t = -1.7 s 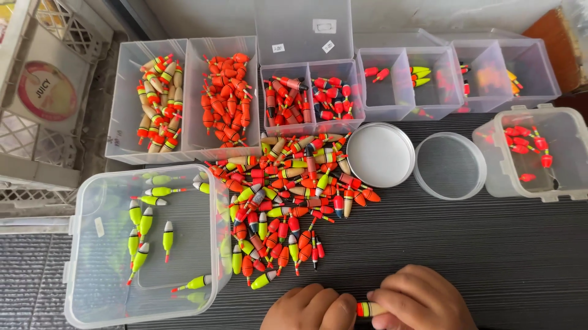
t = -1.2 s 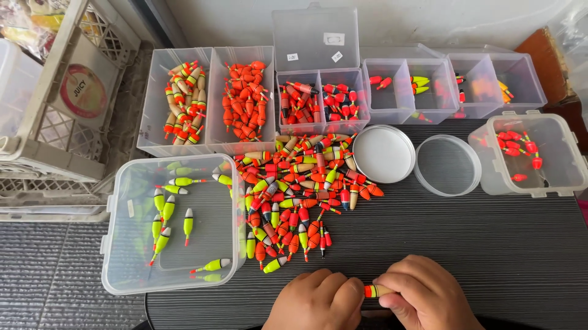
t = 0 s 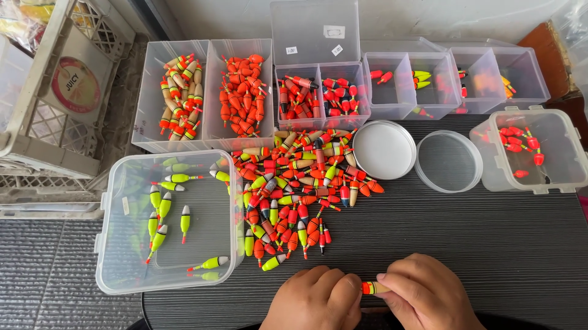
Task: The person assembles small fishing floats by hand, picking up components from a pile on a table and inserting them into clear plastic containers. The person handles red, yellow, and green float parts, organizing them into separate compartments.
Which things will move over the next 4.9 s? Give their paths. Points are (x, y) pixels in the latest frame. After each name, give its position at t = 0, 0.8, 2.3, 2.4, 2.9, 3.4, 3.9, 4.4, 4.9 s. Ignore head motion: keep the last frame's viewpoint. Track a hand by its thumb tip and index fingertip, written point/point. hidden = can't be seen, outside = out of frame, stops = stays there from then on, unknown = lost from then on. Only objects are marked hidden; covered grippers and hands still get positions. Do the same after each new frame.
tan float with red and yellow bands: (373, 288) (371, 261) hidden hidden hidden hidden hidden hidden hidden
small red and black float: hidden hidden hidden hidden hidden hidden (337, 259) (341, 268) (344, 270)
left hand: (354, 286)/(347, 290) (354, 284)/(347, 259) (363, 288)/(359, 269) (363, 288)/(359, 270) (366, 287)/(358, 270) (355, 282)/(348, 254) (333, 262)/(332, 257) (336, 263)/(334, 276) (332, 263)/(338, 275)
right hand: (383, 287)/(381, 278) (383, 267)/(380, 259) (324, 205)/(317, 165) (315, 212)/(300, 180) (311, 173)/(303, 158) (338, 186)/(314, 163) (354, 264)/(356, 255) (356, 267)/(356, 258) (359, 272)/(360, 265)

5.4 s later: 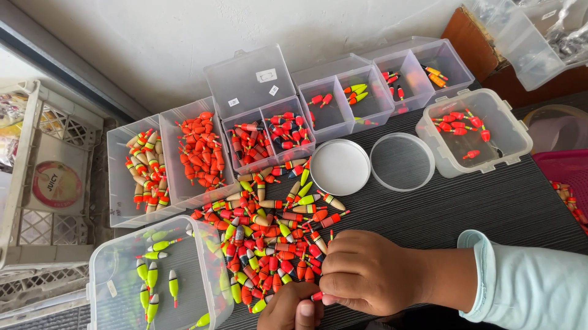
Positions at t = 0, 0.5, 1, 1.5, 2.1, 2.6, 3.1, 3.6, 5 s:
small red and black float: (317, 296) (317, 294) (318, 294) (319, 294) (322, 300) (323, 298) (324, 298) (337, 205) hidden
red and salmon float with dark tip: (331, 220) (331, 220) (331, 220) (331, 220) (331, 220) (331, 220) (331, 220) (331, 220) (323, 302)
left hand: (305, 297)/(324, 296) (317, 297)/(318, 292) (308, 298)/(320, 286) (322, 297)/(319, 294) (320, 307)/(327, 297) (317, 301)/(327, 294) (316, 300)/(326, 297) (330, 301)/(310, 272) (326, 302)/(320, 300)
right hand: (323, 296)/(327, 289) (322, 298)/(328, 290) (323, 298)/(334, 288) (323, 298)/(329, 289) (324, 307)/(334, 291) (327, 306)/(339, 290) (325, 306)/(340, 291) (342, 212)/(346, 209) (336, 301)/(336, 293)

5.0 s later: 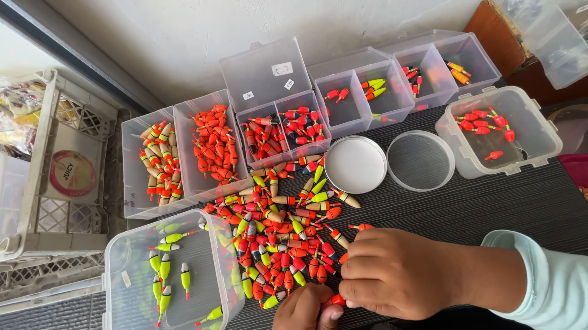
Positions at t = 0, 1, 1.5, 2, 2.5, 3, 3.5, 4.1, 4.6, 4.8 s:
red and salmon float with dark tip: (335, 301) (336, 288) (334, 286) (333, 284) (331, 279) (329, 280) (333, 279) (334, 280) stops
left hand: (339, 301)/(332, 299) (331, 293)/(336, 280) (324, 290)/(334, 279) (327, 288)/(332, 274) (328, 288)/(330, 292) (317, 292)/(310, 271) (330, 288)/(326, 278) (331, 290)/(326, 277) (329, 291)/(333, 277) (312, 293)/(335, 281)
right hand: (352, 302)/(351, 293) (353, 288)/(352, 282) (351, 286)/(350, 282) (350, 283)/(348, 280) (346, 278)/(347, 273) (345, 275)/(349, 274) (347, 277)/(349, 274) (350, 275)/(351, 274) (354, 273)/(354, 273) (353, 279)/(352, 276)

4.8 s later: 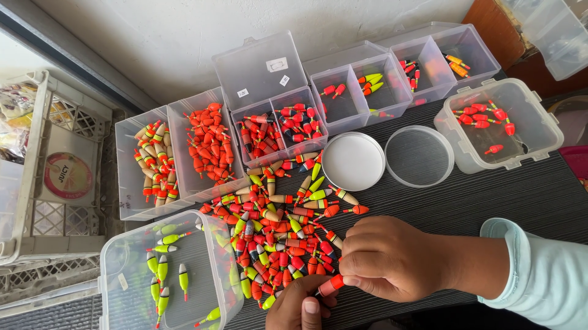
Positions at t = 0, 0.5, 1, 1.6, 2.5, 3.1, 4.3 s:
left hand: (308, 294)/(332, 281) (310, 295)/(328, 282) (318, 296)/(327, 280) (322, 293)/(331, 278) (327, 294)/(327, 279) (326, 293)/(334, 277) (342, 293)/(336, 306)
right hand: (349, 281)/(348, 277) (350, 284)/(348, 280) (351, 283)/(348, 278) (349, 285)/(347, 281) (348, 283)/(344, 279) (346, 284)/(345, 278) (337, 260)/(341, 235)

